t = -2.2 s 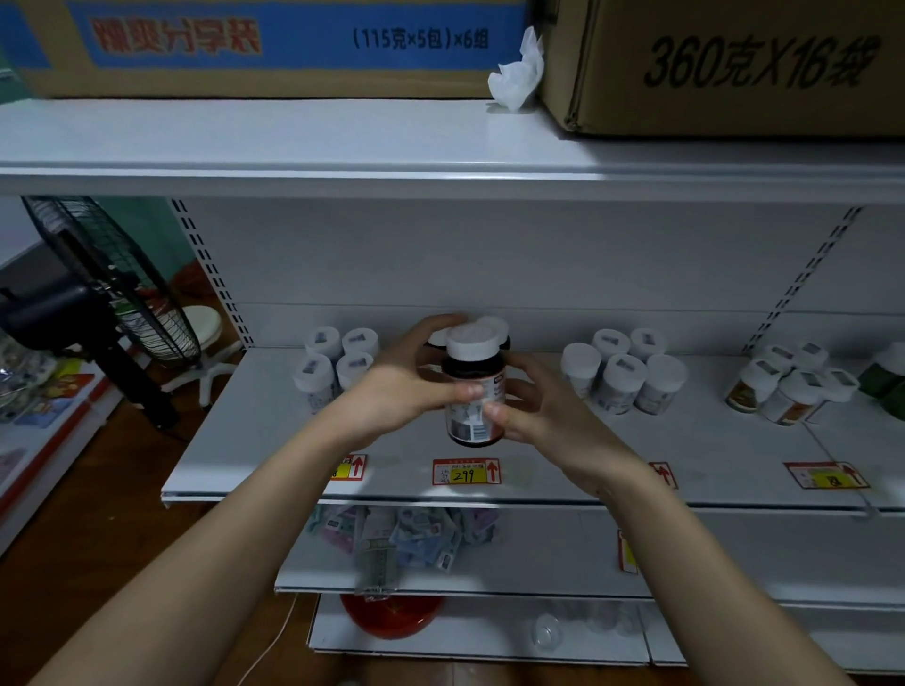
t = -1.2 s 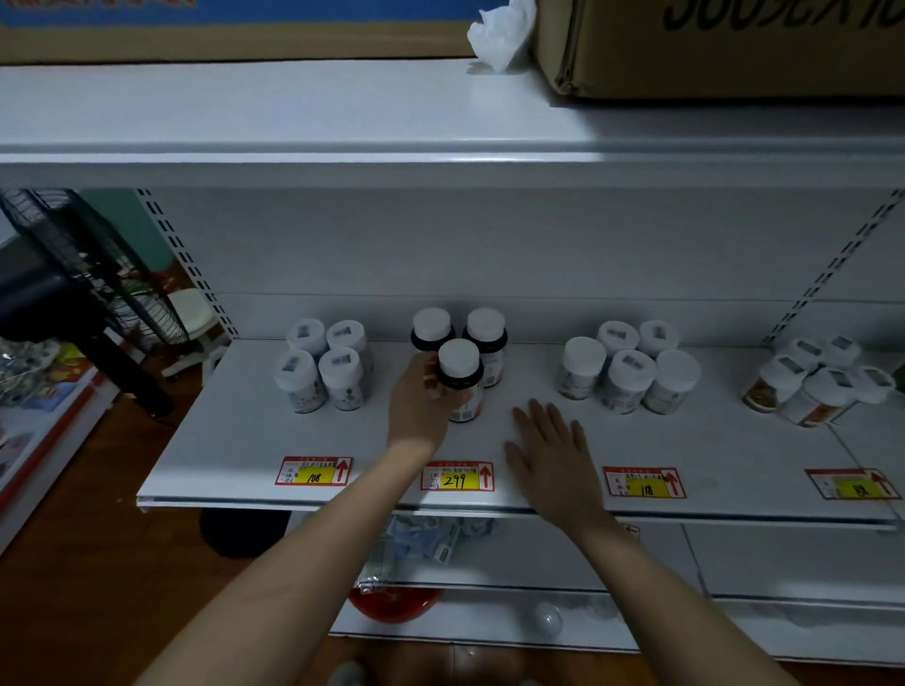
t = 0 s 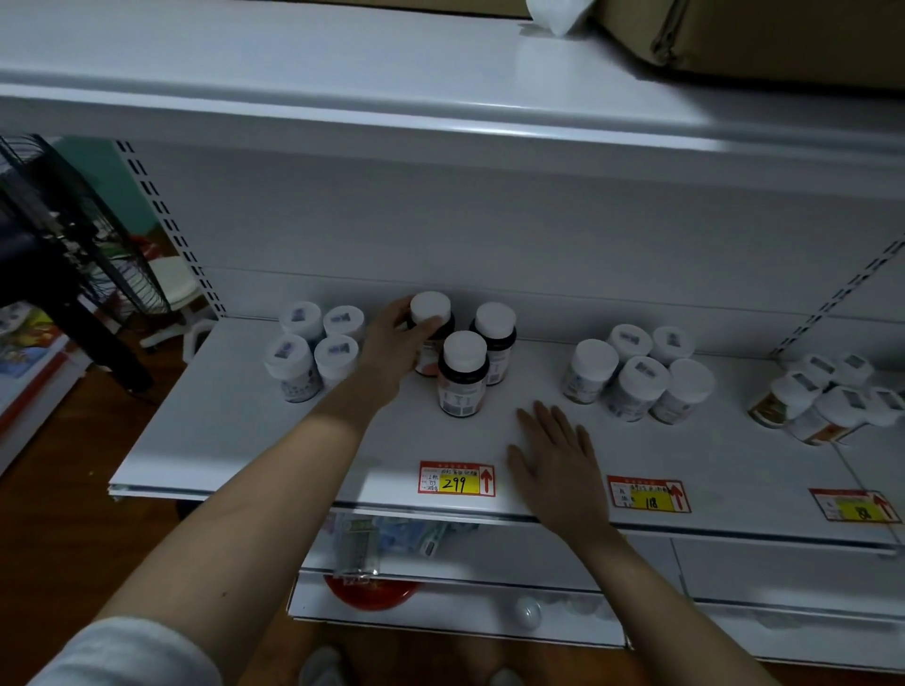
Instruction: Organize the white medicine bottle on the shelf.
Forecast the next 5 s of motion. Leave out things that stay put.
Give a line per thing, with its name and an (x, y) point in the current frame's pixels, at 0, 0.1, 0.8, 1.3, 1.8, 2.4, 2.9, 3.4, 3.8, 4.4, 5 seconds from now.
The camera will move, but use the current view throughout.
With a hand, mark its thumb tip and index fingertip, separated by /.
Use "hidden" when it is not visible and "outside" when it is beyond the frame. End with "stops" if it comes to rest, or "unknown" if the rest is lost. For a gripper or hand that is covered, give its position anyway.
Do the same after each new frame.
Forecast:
dark medicine bottle with white cap and pink label: (431, 332) (424, 320) (460, 382) (498, 434) (521, 410) (532, 413) (525, 416) (532, 419) (538, 421) (586, 414) (572, 381)
left hand: (435, 316)/(422, 299) (427, 302)/(415, 285) (450, 302)/(456, 310) (502, 385)/(462, 364) (502, 380)/(483, 358) (523, 396)/(499, 347) (543, 407)/(512, 374) (511, 395)/(499, 380) (540, 398)/(515, 371) (560, 483)/(565, 364) (545, 385)/(535, 304)
right hand: (515, 448)/(524, 411) (514, 448)/(522, 410) (497, 392)/(480, 363) (502, 462)/(514, 395) (539, 441)/(510, 393) (496, 452)/(524, 394) (512, 458)/(541, 406) (555, 435)/(539, 408) (541, 438)/(543, 396) (558, 460)/(608, 379) (580, 414)/(584, 327)

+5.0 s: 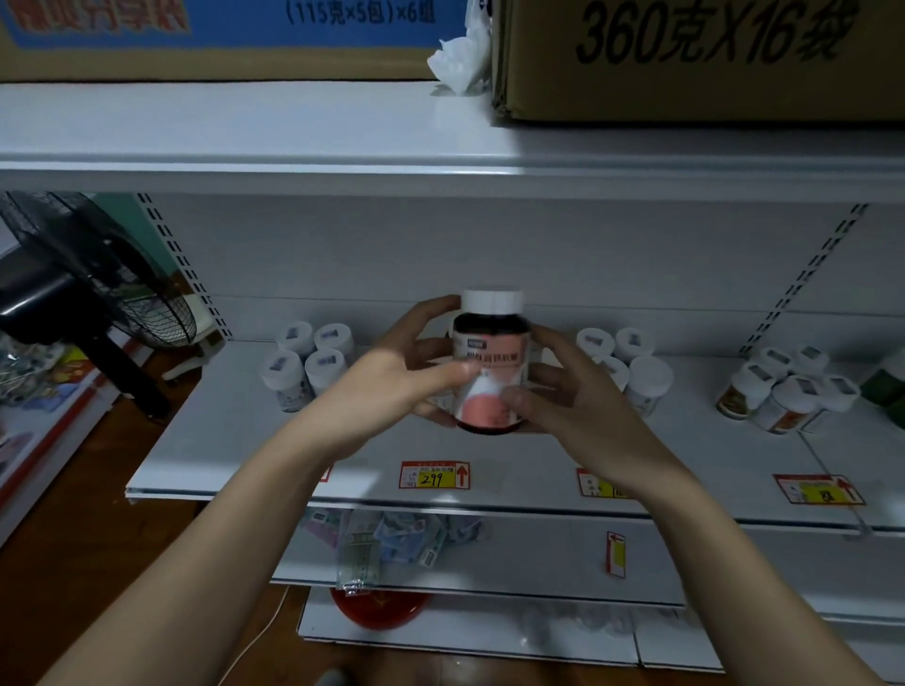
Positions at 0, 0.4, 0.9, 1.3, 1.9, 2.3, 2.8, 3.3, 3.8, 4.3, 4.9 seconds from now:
dark medicine bottle with white cap and pink label: (491, 362) (495, 373) (500, 386) (460, 367) (349, 336) (331, 274) (373, 317) (391, 334) (400, 348) stops
dark medicine bottle with white cap and pink label: hidden hidden hidden hidden hidden (467, 349) (467, 349) (467, 349) (467, 349) (470, 347) (479, 328)
left hand: (476, 369)/(470, 304) (470, 310)/(467, 370) (471, 306)/(470, 369) (468, 328)/(466, 314) (463, 359)/(448, 274) (411, 282)/(391, 242) (418, 326)/(399, 299) (416, 365)/(423, 330) (445, 302)/(443, 283) (473, 340)/(470, 307) (482, 280)/(478, 262)
right hand: (503, 391)/(510, 321) (514, 310)/(487, 342) (515, 305)/(485, 343) (496, 347)/(513, 276) (471, 376)/(477, 304) (487, 376)/(494, 347) (491, 421)/(497, 400) (494, 423)/(497, 405) (494, 418)/(497, 409) (496, 421)/(499, 405) (516, 356)/(505, 339)

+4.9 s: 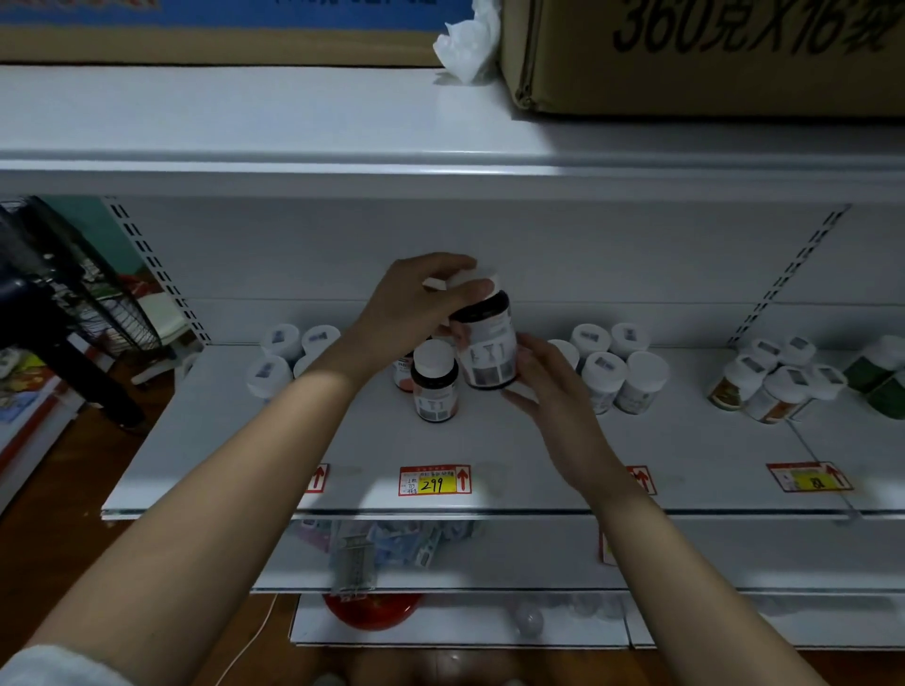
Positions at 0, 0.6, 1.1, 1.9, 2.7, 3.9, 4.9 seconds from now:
dark medicine bottle with white cap and pink label: (484, 331) (484, 436) (481, 439) (478, 420) (469, 415) (463, 428) (481, 377)
left hand: (486, 281)/(479, 261) (477, 403)/(475, 368) (493, 426)/(482, 388) (488, 420)/(464, 369) (475, 408)/(457, 380) (465, 419)/(461, 384) (471, 430)/(475, 318)
right hand: (519, 358)/(507, 340) (503, 457)/(488, 433) (467, 478)/(491, 414) (461, 463)/(492, 395) (476, 446)/(487, 400) (485, 434)/(483, 406) (498, 424)/(506, 350)

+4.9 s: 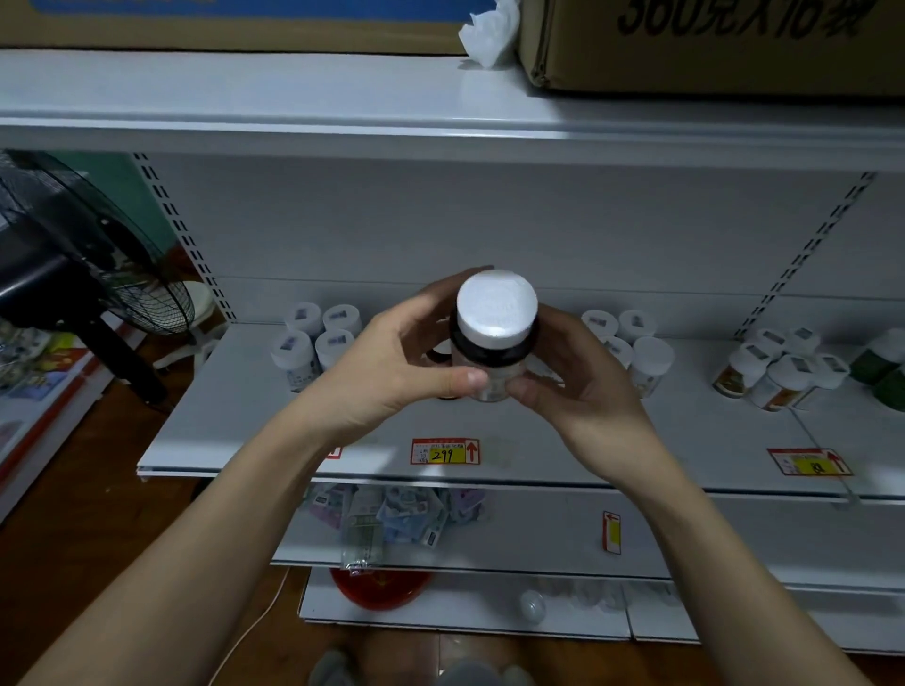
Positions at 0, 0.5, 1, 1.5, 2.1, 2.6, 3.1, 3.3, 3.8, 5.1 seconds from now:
dark medicine bottle with white cap and pink label: (493, 337) (484, 375) (509, 372) (504, 401) (499, 364) (507, 369) (482, 283) (479, 298) (473, 330) (473, 330)
left hand: (483, 382)/(489, 282) (478, 341)/(473, 319) (496, 311)/(486, 399) (499, 345)/(499, 388) (496, 380)/(493, 292) (520, 370)/(511, 329) (496, 277)/(482, 242) (493, 298)/(484, 264) (484, 322)/(472, 293) (549, 388)/(535, 356)
right hand: (508, 383)/(517, 313) (510, 348)/(499, 319) (534, 316)/(509, 384) (528, 352)/(508, 378) (515, 387)/(519, 337) (523, 398)/(523, 348) (504, 417)/(508, 395) (509, 412)/(508, 393) (510, 411)/(508, 391) (578, 391)/(569, 385)

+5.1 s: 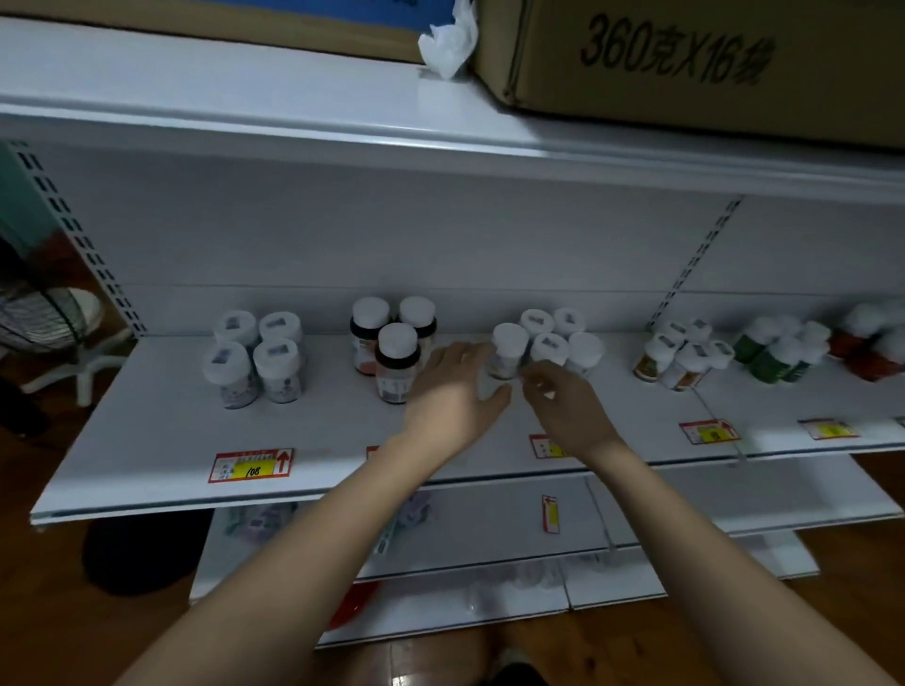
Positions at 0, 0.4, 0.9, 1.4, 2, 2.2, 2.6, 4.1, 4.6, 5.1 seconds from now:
white medicine bottle with gold label: (506, 349) (506, 349) (517, 352) (574, 369) (623, 373) (624, 371) (621, 368) (620, 354) (625, 350) (630, 349)
left hand: (507, 386)/(489, 355) (524, 366)/(496, 336) (530, 359)/(509, 337) (583, 354)/(552, 339) (612, 357)/(601, 348) (615, 356)/(603, 347) (630, 355)/(603, 348) (631, 350)/(599, 328) (634, 340)/(606, 321) (648, 341)/(605, 326)
right hand: (528, 386)/(519, 381) (598, 395)/(593, 385) (607, 407)/(602, 387) (621, 394)/(615, 383) (660, 385)/(623, 370) (651, 386)/(624, 370) (632, 387)/(636, 359) (637, 368)/(634, 340) (640, 368)/(641, 335) (639, 362)/(647, 335)

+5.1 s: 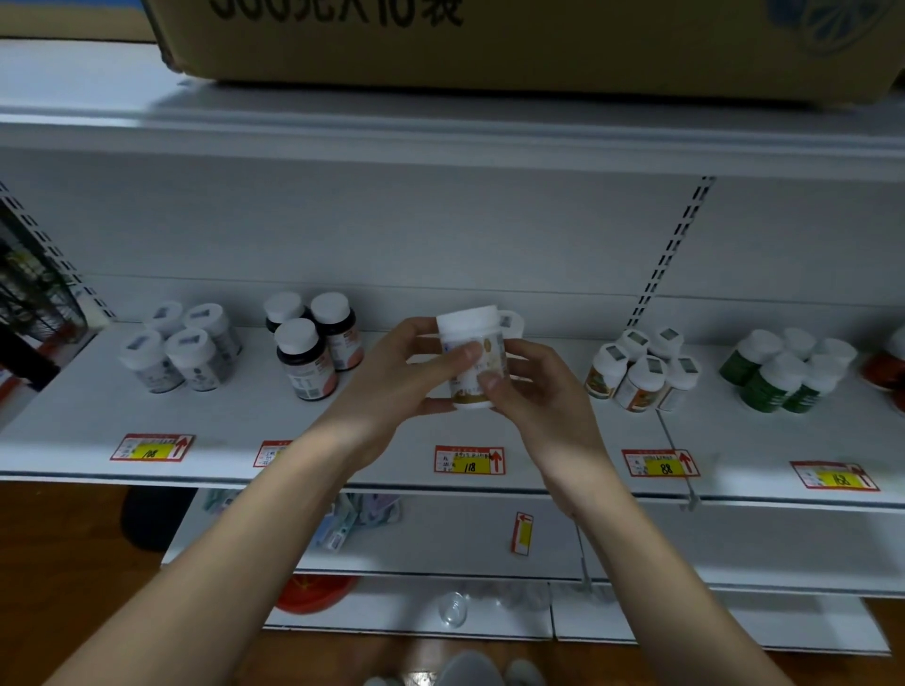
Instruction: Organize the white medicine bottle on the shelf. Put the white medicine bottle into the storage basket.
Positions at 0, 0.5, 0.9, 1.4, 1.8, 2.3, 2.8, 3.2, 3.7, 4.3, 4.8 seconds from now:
white medicine bottle with gold label: (474, 358) (474, 352) (480, 344) (471, 340) (463, 351) (460, 354) (456, 363) (571, 397) outside hidden hidden
left hand: (474, 349)/(463, 330) (479, 377)/(469, 309) (471, 394)/(465, 312) (453, 365)/(456, 290) (450, 321)/(461, 312) (449, 311)/(458, 333) (465, 383)/(453, 303) (582, 425)/(576, 350) outside unknown
right hand: (480, 373)/(495, 342) (463, 393)/(486, 330) (469, 388)/(497, 322) (474, 383)/(480, 304) (483, 332)/(475, 305) (476, 311)/(460, 323) (453, 389)/(467, 323) (638, 436)/(646, 434) outside unknown

